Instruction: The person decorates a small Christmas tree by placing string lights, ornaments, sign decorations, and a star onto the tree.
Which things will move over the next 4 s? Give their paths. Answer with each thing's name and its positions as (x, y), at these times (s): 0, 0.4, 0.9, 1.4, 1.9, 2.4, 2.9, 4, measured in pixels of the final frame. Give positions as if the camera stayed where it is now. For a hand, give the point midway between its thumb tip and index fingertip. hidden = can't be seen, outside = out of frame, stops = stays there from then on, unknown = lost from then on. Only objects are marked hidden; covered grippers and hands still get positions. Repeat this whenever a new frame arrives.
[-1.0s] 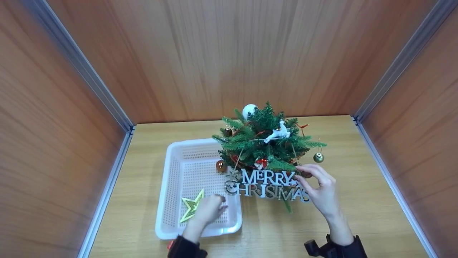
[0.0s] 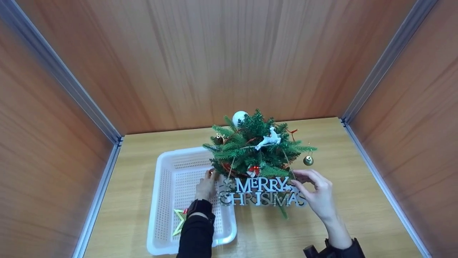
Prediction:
shiny copper ball ornament: (210, 173) (207, 172) (202, 169) (214, 176) (236, 205) (235, 215) (227, 217) (240, 233)
left hand: (211, 180) (209, 191) (205, 171) (215, 171) (236, 199) (236, 209) (229, 212) (233, 217)
right hand: (290, 178) (291, 179) (292, 180) (287, 197) (243, 224) (240, 230) (250, 233) (239, 217)

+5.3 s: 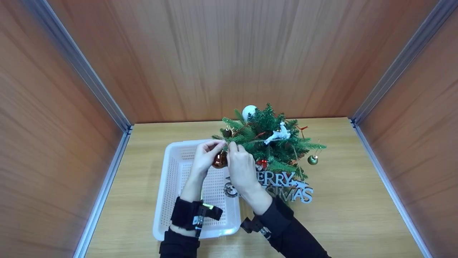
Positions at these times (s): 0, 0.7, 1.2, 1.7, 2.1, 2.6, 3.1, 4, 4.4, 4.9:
shiny copper ball ornament: (220, 159) (228, 166) stops
gold star tree topper: (203, 207) (203, 207) (203, 207) (203, 207) (202, 211) (206, 214) (206, 196) (226, 229) (254, 224) (282, 224)
left hand: (222, 143) (225, 154) (204, 170) (190, 197) (186, 198) (191, 207) (187, 183) (189, 189) (227, 206) (250, 217)
right hand: (226, 150) (232, 165) (282, 171) (286, 172) (288, 177) (291, 178) (293, 180) (252, 208) (249, 218) (278, 223)

